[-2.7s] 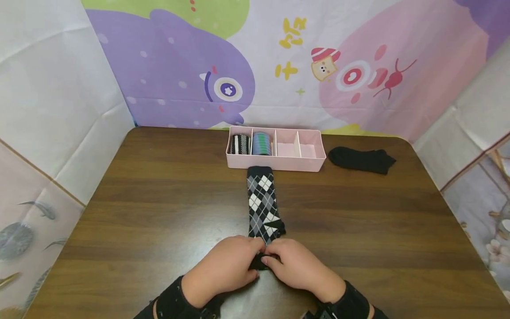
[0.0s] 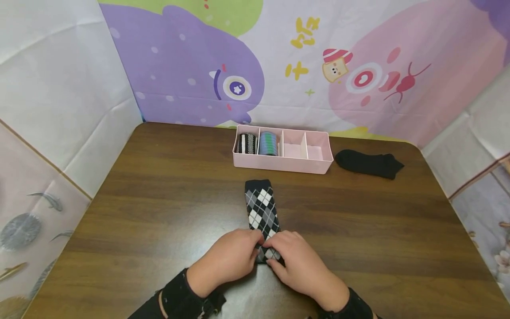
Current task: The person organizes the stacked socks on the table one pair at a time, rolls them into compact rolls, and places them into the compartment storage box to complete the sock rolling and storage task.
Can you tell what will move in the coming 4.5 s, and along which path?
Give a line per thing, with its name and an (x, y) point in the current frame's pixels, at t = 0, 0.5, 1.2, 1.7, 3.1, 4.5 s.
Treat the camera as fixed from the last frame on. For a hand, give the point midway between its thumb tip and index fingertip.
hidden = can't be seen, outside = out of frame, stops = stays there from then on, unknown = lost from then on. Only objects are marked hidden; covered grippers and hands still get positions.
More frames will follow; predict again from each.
black, gray and white argyle socks: (264, 222) (263, 222) (264, 222) (266, 225) (265, 230) (265, 234)
right hand: (262, 249) (264, 243) (262, 245) (262, 242) (263, 242) (265, 232)

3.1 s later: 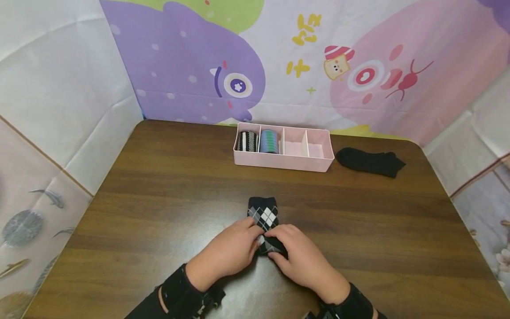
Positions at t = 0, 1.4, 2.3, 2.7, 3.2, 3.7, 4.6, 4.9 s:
black, gray and white argyle socks: (265, 228) (265, 232) (270, 233) (270, 235) (269, 236) stops
right hand: (264, 240) (266, 229) (269, 230) (267, 233) (268, 233) (271, 235) (267, 235) (265, 232)

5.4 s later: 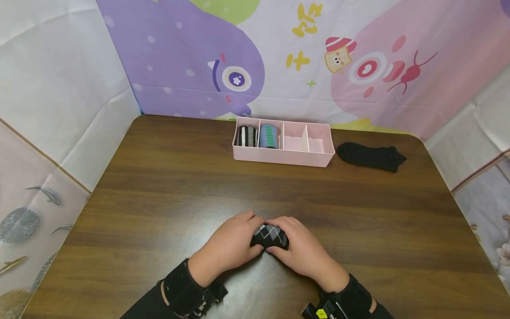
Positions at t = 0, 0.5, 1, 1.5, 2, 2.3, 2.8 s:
black, gray and white argyle socks: (269, 237) (270, 238) (267, 236) (276, 222) (277, 217) (272, 222) (275, 187)
left hand: (262, 232) (261, 233) (260, 231) (268, 214) (238, 141) (233, 143) (235, 145)
right hand: (264, 231) (263, 233) (261, 233) (270, 221) (275, 215) (271, 219) (276, 188)

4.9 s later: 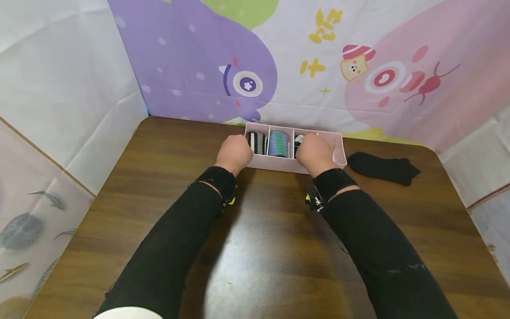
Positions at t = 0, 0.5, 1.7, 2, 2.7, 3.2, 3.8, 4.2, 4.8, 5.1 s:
black ankle socks: (383, 168) (383, 168) (383, 168) (383, 168) (383, 168) (384, 167) (373, 183) (359, 198) (329, 212) (316, 215)
left hand: (242, 151) (242, 150) (257, 145) (259, 170) (274, 226) (283, 235) (288, 238) (302, 230) (311, 235) (301, 241)
right hand: (297, 155) (296, 153) (302, 151) (334, 162) (380, 175) (383, 182) (365, 200) (346, 217) (311, 238) (303, 244)

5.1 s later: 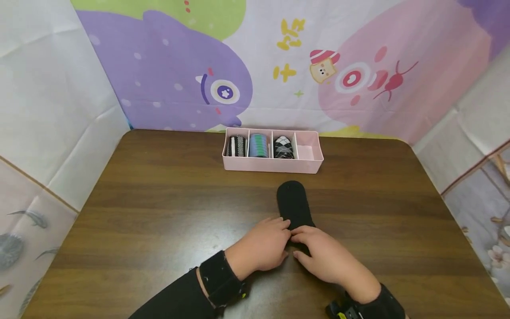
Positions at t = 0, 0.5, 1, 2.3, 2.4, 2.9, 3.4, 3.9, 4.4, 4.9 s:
black ankle socks: (296, 212) (271, 225) (259, 228) (256, 228) stops
left hand: (285, 239) (258, 249) (249, 255) (253, 246) (251, 247) (249, 244) (252, 248) (251, 243) stops
right hand: (286, 242) (265, 257) (264, 258) (260, 244) (260, 244) (261, 255) (263, 244) (263, 247) (261, 241) (260, 239)

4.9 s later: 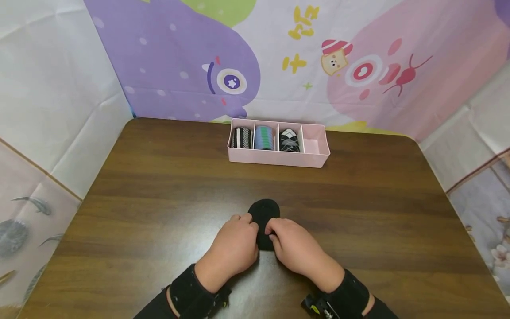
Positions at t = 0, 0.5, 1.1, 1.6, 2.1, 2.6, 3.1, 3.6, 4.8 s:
left hand: (252, 234) (253, 230) (257, 228) (254, 221) (253, 222) (252, 226) (253, 224) (253, 217) (255, 211)
right hand: (265, 232) (262, 238) (262, 228) (264, 226) (266, 223) (265, 226) (267, 223) (262, 223) (261, 215)

